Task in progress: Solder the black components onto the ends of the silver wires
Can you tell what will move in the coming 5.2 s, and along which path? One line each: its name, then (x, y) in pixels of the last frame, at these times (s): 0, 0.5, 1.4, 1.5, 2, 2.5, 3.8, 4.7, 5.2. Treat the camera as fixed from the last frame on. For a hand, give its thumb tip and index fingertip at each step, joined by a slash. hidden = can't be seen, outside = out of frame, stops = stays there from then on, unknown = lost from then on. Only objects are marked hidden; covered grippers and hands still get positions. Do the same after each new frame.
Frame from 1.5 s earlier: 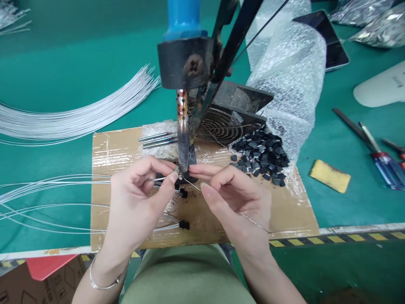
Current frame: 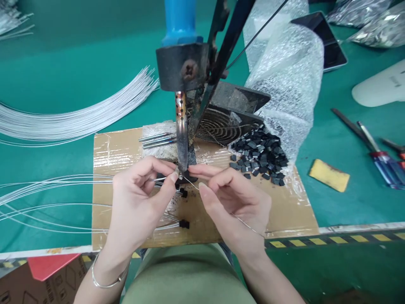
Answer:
thin solder wire: (238, 218) (237, 219) (234, 219) (233, 219) (231, 221) (228, 222) (226, 222) stops
right hand: (198, 186)/(208, 201) (197, 185)/(207, 200) (197, 186)/(205, 200) (197, 186)/(204, 200) (196, 189)/(202, 202) (195, 188)/(199, 202) (194, 188)/(196, 200) stops

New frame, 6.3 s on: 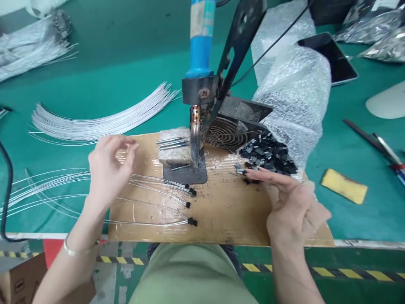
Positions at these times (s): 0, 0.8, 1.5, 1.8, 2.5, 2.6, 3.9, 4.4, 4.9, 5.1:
thin solder wire: hidden (303, 209) (301, 208) (292, 215) (261, 243) (259, 245) (249, 236) (251, 220) (234, 223) (232, 220)
small bunch of silver wires: hidden (120, 115) (112, 116) (58, 163) (87, 259) (93, 258) (97, 197) (119, 180) (117, 198) (115, 191)
left hand: (138, 147)/(137, 146) (122, 114)/(119, 118) (113, 122)/(112, 123) (64, 160)/(53, 162) (135, 229)/(142, 244) (142, 229)/(150, 244) (161, 231)/(155, 243) (81, 147)/(70, 164) (154, 208)/(158, 196) (192, 218)/(203, 211)
right hand: (309, 185)/(258, 177) (298, 178)/(256, 179) (294, 178)/(256, 180) unknown

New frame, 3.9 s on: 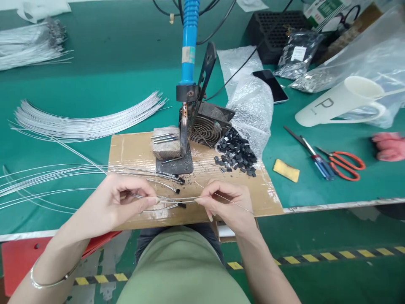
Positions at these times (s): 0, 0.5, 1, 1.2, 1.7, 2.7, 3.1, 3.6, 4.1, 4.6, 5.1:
thin solder wire: (224, 198) (226, 192) (215, 196) (213, 194) (217, 180) (211, 184) stops
small bunch of silver wires: (104, 172) (118, 166) (116, 182) (116, 175) (122, 173) stops
left hand: (158, 200)/(153, 212) (78, 140)/(66, 156) (151, 187)/(155, 177) (182, 196)/(191, 189) (183, 184)/(183, 194) (183, 183)/(182, 192) (181, 182)/(181, 190) (181, 184)/(181, 192) (181, 185)/(181, 195) (180, 182)/(180, 190) (181, 182)/(181, 190)
right hand: (192, 199)/(202, 205) (204, 189)/(209, 199) (190, 193)/(196, 203) (190, 191)/(194, 200) (224, 171)/(196, 181) (193, 179)/(187, 183) (188, 183)/(186, 181) (189, 181)/(187, 184) (190, 181)/(188, 185) (191, 178)/(189, 183) (191, 177)/(189, 181)

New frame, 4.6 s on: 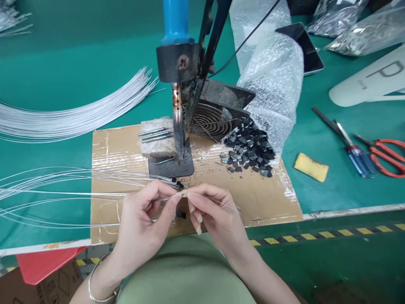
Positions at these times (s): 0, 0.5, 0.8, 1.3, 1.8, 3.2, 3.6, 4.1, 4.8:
thin solder wire: (216, 201) (217, 202) (215, 203) (214, 202) (216, 201) (218, 201) (219, 202) (263, 206) (255, 194)
small black component: hidden hidden hidden hidden hidden hidden hidden (229, 169) (217, 179)
left hand: (176, 196)/(177, 204) (177, 196)/(177, 204) (177, 195)/(178, 203) (176, 191)/(177, 198) (177, 195)/(178, 202) (176, 196)/(178, 199) (176, 194)/(178, 199) (176, 192)/(178, 194) (175, 191)/(177, 195)
right hand: (189, 194)/(186, 200) (190, 193)/(187, 197) (189, 193)/(186, 197) (186, 193)/(182, 194) (186, 195)/(184, 198) (191, 192)/(188, 197) (190, 192)/(185, 193) (232, 170)/(232, 170) (217, 181)/(219, 178)

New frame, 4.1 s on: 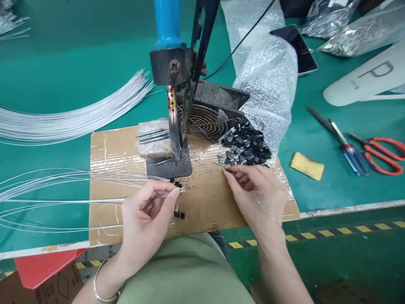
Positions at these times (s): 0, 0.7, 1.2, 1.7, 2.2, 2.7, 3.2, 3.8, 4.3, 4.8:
thin solder wire: (261, 205) (251, 193) (220, 195) (219, 196) (225, 202) (232, 206) (226, 193) stops
small bunch of silver wires: (90, 201) (92, 197) (93, 196) (94, 193) (95, 190) (95, 183) (95, 173) stops
small black component: (227, 169) (215, 179) (185, 189) (184, 189) (186, 186) (183, 174) (179, 166) stops
left hand: (174, 192)/(176, 195) (172, 191)/(175, 196) (177, 195)/(180, 200) (176, 195)/(181, 199) (177, 189)/(178, 193) (175, 178)/(176, 182) (171, 168)/(171, 171) stops
right hand: (230, 170)/(230, 169) (214, 180)/(217, 178) (185, 187)/(186, 189) (185, 187)/(187, 188) (212, 185)/(194, 170) (199, 181)/(205, 193) (191, 176)/(200, 185) stops

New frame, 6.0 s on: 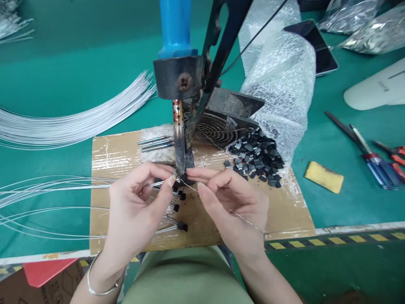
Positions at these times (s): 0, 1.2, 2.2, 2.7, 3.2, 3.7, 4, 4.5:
thin solder wire: (234, 212) (232, 212) (228, 218) (225, 220) (224, 221) stops
right hand: (196, 186)/(207, 202) (194, 185)/(203, 199) (195, 188)/(201, 204) (193, 190)/(195, 201) stops

